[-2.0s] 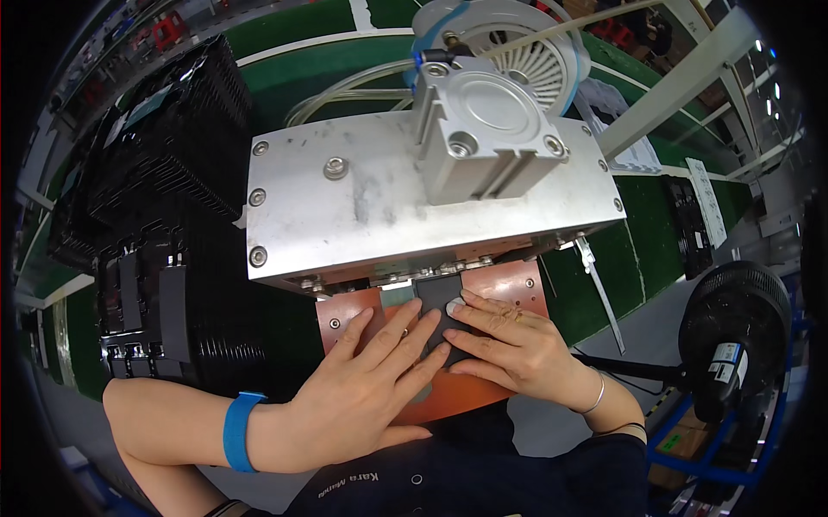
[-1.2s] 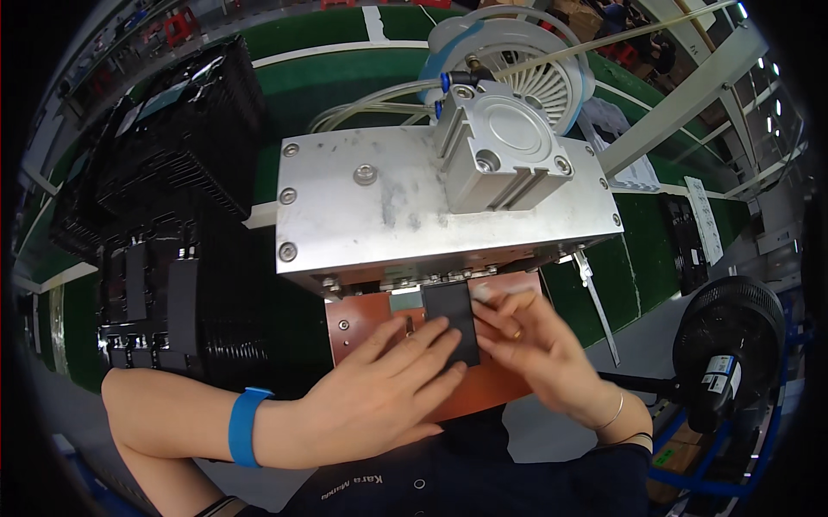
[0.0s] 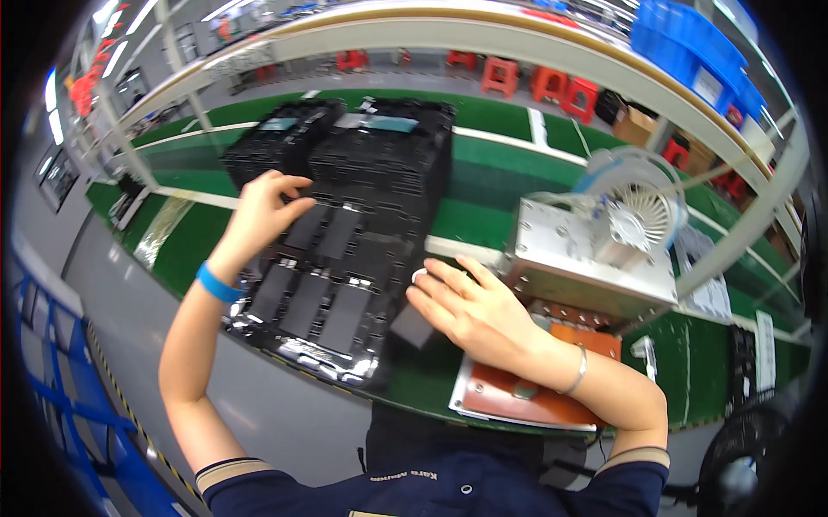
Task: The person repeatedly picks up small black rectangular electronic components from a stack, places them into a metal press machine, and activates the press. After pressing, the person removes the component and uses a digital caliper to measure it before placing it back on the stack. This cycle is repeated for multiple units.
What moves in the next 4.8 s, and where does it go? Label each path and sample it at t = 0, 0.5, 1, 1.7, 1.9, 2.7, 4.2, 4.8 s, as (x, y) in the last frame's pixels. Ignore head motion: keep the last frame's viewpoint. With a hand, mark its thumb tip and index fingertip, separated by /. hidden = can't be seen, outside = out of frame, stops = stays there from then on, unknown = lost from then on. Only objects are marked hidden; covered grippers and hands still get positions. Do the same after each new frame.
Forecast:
black rectangular battery cell: (417, 321) (548, 378) (548, 381) (550, 376) (552, 353) (559, 348) (368, 242) (368, 242)
black rectangular battery cell: (338, 233) (338, 233) (338, 233) (338, 233) (338, 233) (338, 233) hidden (389, 229)
black rectangular battery cell: (305, 304) (305, 304) (305, 304) (305, 304) (305, 304) (305, 304) (299, 313) (334, 306)
left hand: (306, 204)/(306, 182) (485, 401)/(516, 375) (491, 454)/(540, 409) (499, 452)/(539, 396) (509, 436)/(540, 375) (532, 408)/(547, 376) (359, 233)/(332, 221) (389, 212)/(371, 230)
right hand: (441, 319)/(419, 290) (564, 387)/(556, 365) (558, 369)/(553, 347) (545, 418)/(554, 388) (545, 400)/(555, 372) (575, 358)/(581, 343) (329, 306)/(324, 301) (349, 332)/(335, 318)

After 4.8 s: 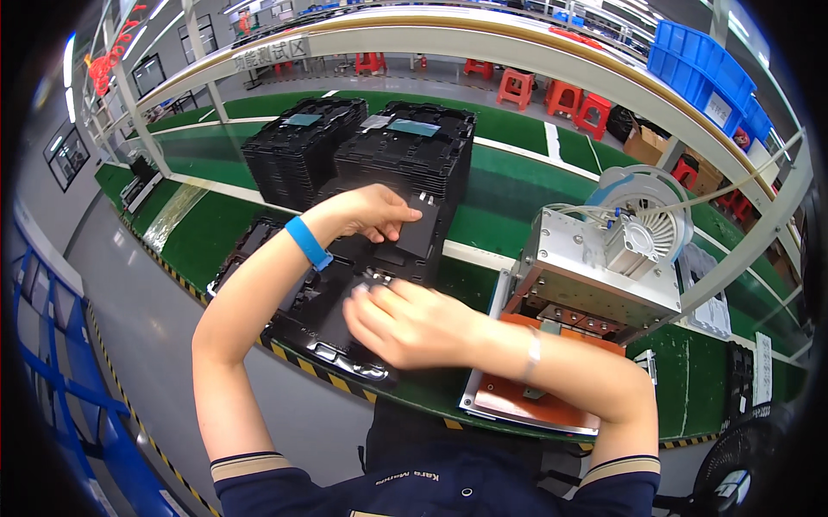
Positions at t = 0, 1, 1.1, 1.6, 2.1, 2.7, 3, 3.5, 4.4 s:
black rectangular battery cell: (366, 295) (566, 377) (565, 375) (566, 372) (569, 354) (568, 350) (576, 346) (593, 367) (553, 334)
silver digital caliper: (651, 368) (651, 368) (651, 368) (651, 368) (651, 368) (651, 368) (651, 368) (651, 368) (655, 397)
left hand: (420, 211)/(400, 227) (494, 453)/(545, 411) (493, 454)/(544, 412) (494, 451)/(543, 408) (517, 432)/(550, 376) (518, 427)/(547, 376) (530, 421)/(555, 383) (567, 357)/(529, 405) (558, 347)/(550, 346)
right hand: (376, 322)/(364, 307) (570, 374)/(567, 353) (569, 372)/(565, 351) (567, 375)/(564, 351) (553, 404)/(563, 376) (555, 401)/(560, 374) (593, 376)/(596, 346) (589, 385)/(605, 367) (651, 406)/(664, 394)

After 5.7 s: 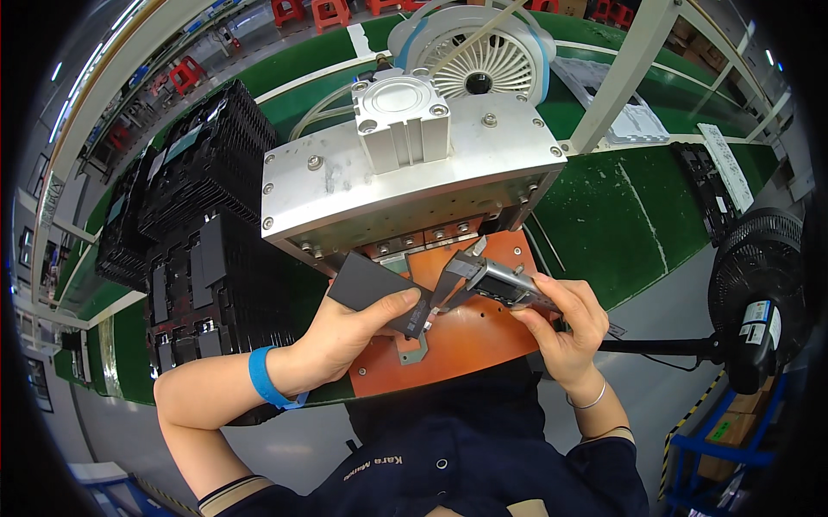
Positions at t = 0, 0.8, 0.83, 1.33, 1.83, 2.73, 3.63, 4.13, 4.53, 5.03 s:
black rectangular battery cell: (212, 251) (212, 251) (212, 251) (212, 251) (212, 251) (365, 366) (454, 324) (452, 322) (448, 316) (443, 293)
black rectangular battery cell: (380, 293) (381, 289) (381, 289) (151, 277) (181, 288) stops
silver digital caliper: (515, 288) (510, 293) (509, 292) (626, 232) (602, 234) (593, 244) stops
left hand: (414, 294)/(417, 292) (415, 286)/(413, 283) (416, 284)/(415, 282) (176, 266)/(167, 241) (183, 309)/(183, 265) (357, 363)/(357, 368) (431, 420)/(455, 346) (429, 420)/(453, 346) (433, 422)/(444, 334) (436, 405)/(438, 316)
right hand: (511, 312)/(535, 275) (507, 321)/(529, 282) (508, 320)/(530, 281) (618, 239)/(629, 222) (596, 235)/(608, 226) (454, 359)/(439, 355) (468, 298)/(444, 277) (463, 297)/(435, 279) (472, 365)/(462, 325) (467, 342)/(458, 305)

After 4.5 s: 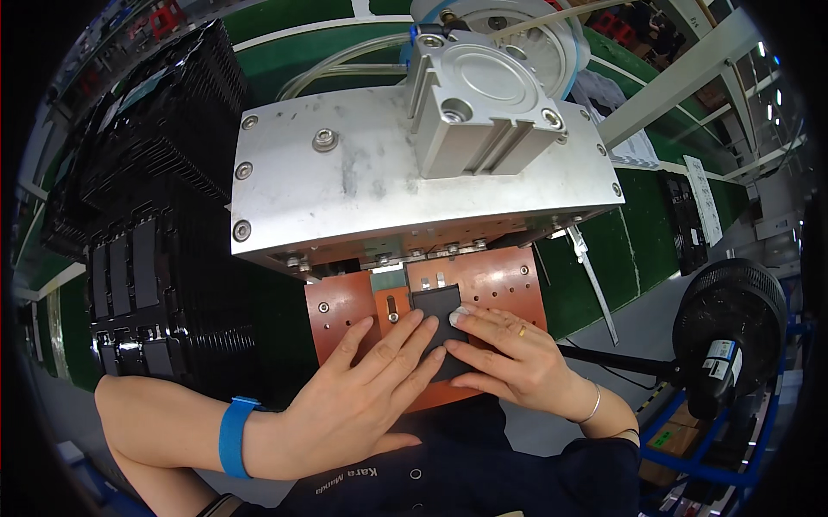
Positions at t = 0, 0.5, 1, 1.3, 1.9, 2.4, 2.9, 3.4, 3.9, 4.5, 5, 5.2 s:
black rectangular battery cell: (440, 332) (435, 306) (441, 302) (432, 325) (136, 366) stops
black rectangular battery cell: (109, 359) (109, 359) (109, 359) (109, 359) (118, 359) (125, 359) (119, 327) (152, 279) stops
black rectangular battery cell: (157, 358) (157, 358) (157, 358) (157, 358) (157, 358) (171, 385) (436, 348) (446, 327) (444, 330) (438, 317) (435, 306) (436, 305)
left hand: (418, 443)/(434, 353) (422, 426)/(430, 333) (437, 402)/(434, 349) (429, 355)/(399, 355) (135, 371)/(119, 350) (135, 368)/(117, 379) (116, 327)/(108, 359) (273, 346)/(255, 329) (412, 430)/(439, 361) (414, 425)/(431, 342) (417, 419)/(429, 334) (412, 414)/(424, 338)
right hand: (459, 383)/(454, 343) (456, 359)/(451, 320) (481, 316)/(479, 272) (463, 330)/(483, 303) (198, 345)/(184, 341) (181, 359)/(168, 352) (473, 329)/(430, 324) (461, 296)/(447, 283) (457, 304)/(431, 284) (449, 370)/(446, 328) (451, 359)/(445, 316) (453, 364)/(433, 322)

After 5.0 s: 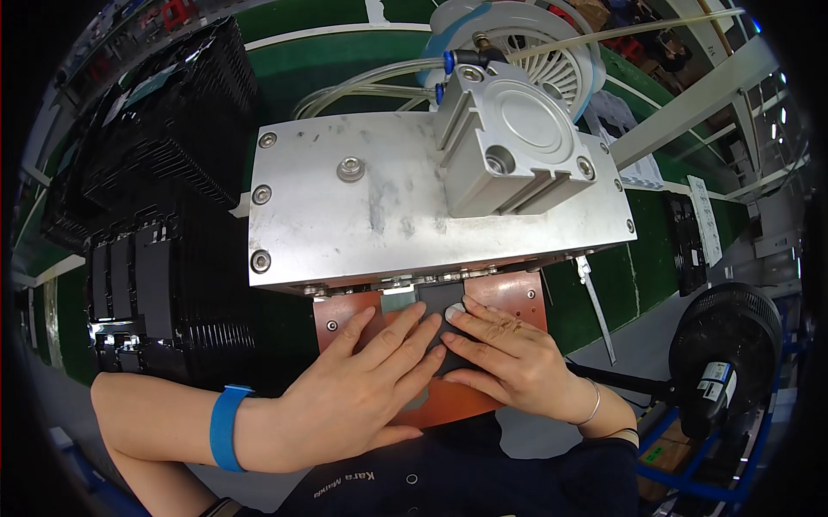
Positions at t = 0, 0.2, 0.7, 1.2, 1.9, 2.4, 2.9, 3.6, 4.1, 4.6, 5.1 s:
black rectangular battery cell: (154, 287) (154, 287) (154, 287) (154, 287) (161, 280) (154, 359) (445, 339) (442, 336) (445, 339) (440, 333) (437, 312)
black rectangular battery cell: (442, 326) (444, 325) (458, 347) (93, 374) hidden hidden (110, 361) stops
left hand: (419, 435)/(436, 353) (415, 430)/(431, 356) (449, 365)/(426, 366) (87, 368)/(81, 337) (179, 266)/(136, 277) (153, 326)/(164, 339) (445, 321)/(412, 358) (412, 438)/(447, 370) (408, 442)/(443, 376) (413, 442)/(426, 356) (417, 424)/(420, 336)
right hand: (455, 377)/(452, 336) (458, 382)/(441, 342) (477, 355)/(498, 326) (584, 333)/(562, 294) (573, 313)/(534, 283) (555, 308)/(522, 264) (563, 342)/(573, 309) (451, 312)/(442, 294) (453, 315)/(425, 298) (448, 384)/(447, 346) (446, 362)/(447, 322)

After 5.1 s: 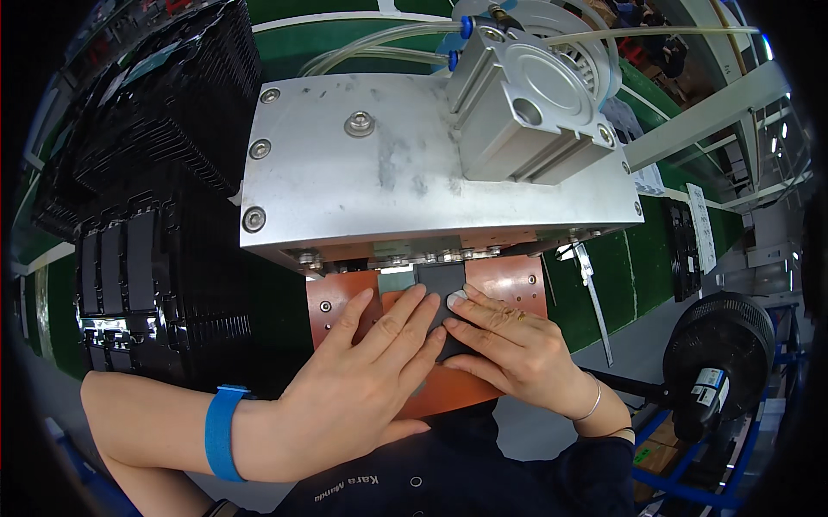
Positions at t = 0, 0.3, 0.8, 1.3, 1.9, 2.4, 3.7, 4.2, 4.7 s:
black rectangular battery cell: (89, 270) (89, 270) (89, 270) (89, 270) (89, 270) (73, 239) (93, 283) hidden hidden
black rectangular battery cell: (140, 258) (140, 258) (140, 258) (140, 258) (140, 258) (146, 234) (127, 266) hidden hidden
black rectangular battery cell: (120, 358) (120, 358) (120, 358) (120, 358) (120, 358) (120, 354) (137, 331) hidden hidden
black rectangular battery cell: (444, 310) (442, 305) (461, 316) (162, 346) (192, 343) (177, 340) hidden hidden hidden
black rectangular battery cell: (111, 265) (111, 265) (111, 265) (111, 265) (111, 265) (105, 237) (110, 274) hidden hidden
black rectangular battery cell: (98, 358) (98, 358) (98, 358) (98, 358) (98, 358) (86, 350) (119, 337) hidden hidden
black plastic six-slot tray: (116, 315) (116, 315) (116, 315) (116, 315) (137, 303) (113, 294) (122, 303) (77, 369) (77, 369)
left hand: (424, 426)/(430, 336) (423, 415)/(427, 338) (452, 374)/(423, 357) (142, 371)/(141, 385) (108, 370)/(100, 362) (72, 363)/(65, 326) (97, 355)/(92, 344) (85, 281)/(75, 266) (120, 240)/(99, 249)
right hand: (453, 362)/(456, 322) (463, 371)/(442, 324) (469, 349)/(490, 317) unknown

